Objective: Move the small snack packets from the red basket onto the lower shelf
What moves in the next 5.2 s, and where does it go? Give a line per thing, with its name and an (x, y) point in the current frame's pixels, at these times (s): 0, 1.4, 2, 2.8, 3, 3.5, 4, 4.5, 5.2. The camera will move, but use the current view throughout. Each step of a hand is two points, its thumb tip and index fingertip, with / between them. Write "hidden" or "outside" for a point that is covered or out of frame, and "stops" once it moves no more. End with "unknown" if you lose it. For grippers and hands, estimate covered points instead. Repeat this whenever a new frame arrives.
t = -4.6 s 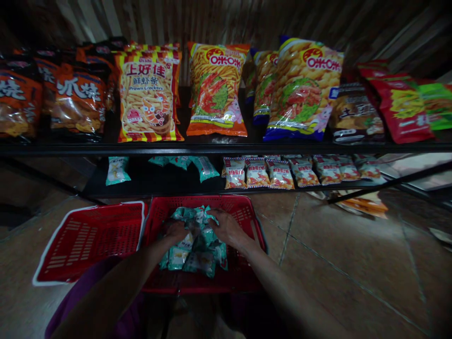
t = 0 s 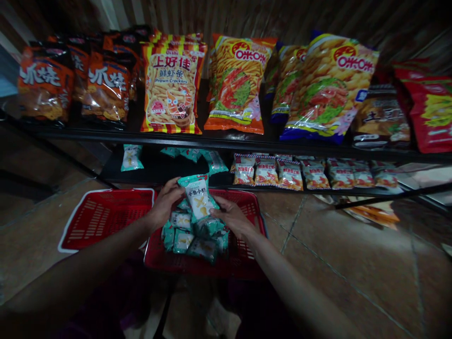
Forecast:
small teal and white snack packet: (198, 197) (193, 202) (187, 201) (195, 195) (194, 195) (197, 198) (201, 205) (202, 198) (197, 189)
left hand: (186, 189)/(185, 181) (182, 182)/(183, 185) (181, 179)/(178, 182) (189, 190)/(190, 190) (189, 189)/(190, 189) (190, 191)/(195, 191) (193, 194)/(200, 194) (197, 195)/(202, 194) (200, 203)/(195, 180)
right hand: (208, 211)/(206, 197) (211, 208)/(212, 205) (205, 214)/(211, 213) (210, 207)/(217, 210) (207, 208)/(213, 210) (202, 211)/(210, 214) (204, 211)/(212, 214) (203, 213)/(211, 214) (207, 208)/(210, 210)

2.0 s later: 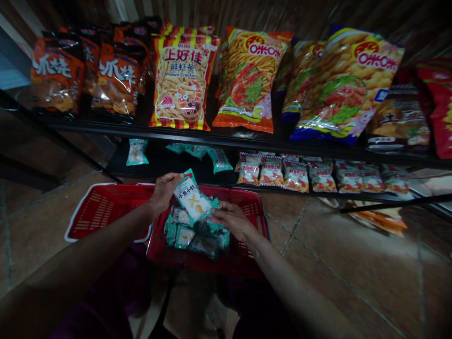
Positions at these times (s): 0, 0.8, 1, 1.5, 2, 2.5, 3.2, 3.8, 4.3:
small teal and white snack packet: (192, 198) (200, 192) (199, 191) (202, 195) (206, 202) (207, 195) (203, 186) (208, 187) (209, 189)
left hand: (186, 176)/(183, 178) (194, 186)/(195, 186) (194, 186)/(195, 185) (195, 188)/(200, 188) (197, 191)/(204, 191) (202, 192)/(207, 191) (206, 200)/(201, 177) (208, 203)/(199, 180) (210, 201)/(206, 188)
right hand: (209, 211)/(215, 210) (216, 205)/(222, 208) (212, 205)/(217, 207) (208, 207)/(215, 211) (210, 208)/(217, 211) (208, 210)/(216, 212) (212, 205)/(214, 208) (212, 205)/(211, 196) (220, 209)/(216, 188)

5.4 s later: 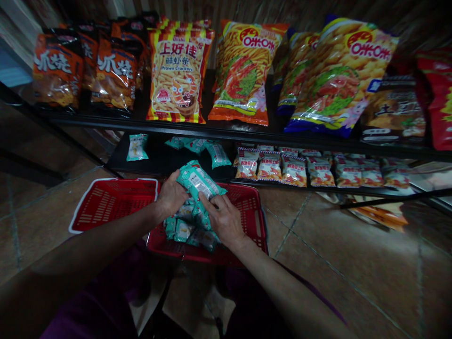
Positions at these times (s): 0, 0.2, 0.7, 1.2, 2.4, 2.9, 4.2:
left hand: (179, 170)/(193, 171) (181, 168)/(196, 171) (184, 170)/(194, 167) (181, 168)/(192, 167) (182, 173)/(186, 165) (180, 171)/(183, 170) (181, 172)/(180, 172)
right hand: (212, 206)/(199, 194) (208, 210)/(196, 198) (203, 215)/(191, 201) (209, 198)/(216, 198) (214, 195)/(215, 198) (213, 197)/(212, 199) (221, 195)/(220, 193)

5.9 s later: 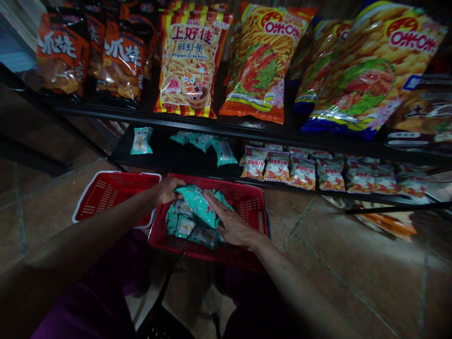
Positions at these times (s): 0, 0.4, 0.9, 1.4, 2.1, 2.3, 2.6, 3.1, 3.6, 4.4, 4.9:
small teal and white snack packet: (198, 204) (201, 203) (210, 196) (201, 194) (198, 191) (191, 199) (196, 199) (204, 190) (203, 189) (201, 186) (191, 174)
left hand: (188, 184)/(183, 184) (191, 185)/(188, 186) (195, 182)/(193, 179) (192, 173)/(189, 175) (201, 185)/(198, 179) (192, 191)/(190, 184) (196, 190)/(195, 188) (208, 183)/(205, 181) (204, 180)/(201, 180) (203, 179)/(201, 178) (191, 167)/(189, 167)
right hand: (216, 225)/(205, 194) (205, 220)/(205, 192) (218, 197)/(211, 193) (211, 201)/(208, 201) (205, 202)/(205, 201) (198, 210)/(199, 208) (201, 210)/(202, 208) (211, 200)/(210, 199) (223, 180)/(226, 175) (219, 153)/(222, 147) (204, 151)/(206, 143)

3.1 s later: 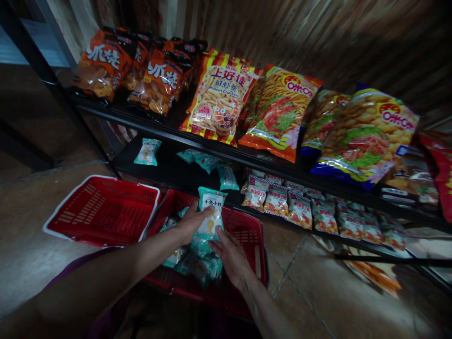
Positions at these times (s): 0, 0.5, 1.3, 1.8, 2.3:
small teal and white snack packet: (210, 214) (207, 213) (205, 208) (197, 194) (188, 185)
left hand: (215, 207)/(210, 204) (211, 203)/(205, 202) (209, 201)/(205, 200) (199, 187)/(195, 186) (189, 177)/(182, 177)
right hand: (217, 227)/(214, 226) (228, 206)/(229, 201) (223, 177)/(226, 171) (208, 172)/(211, 164) (195, 168)/(194, 162)

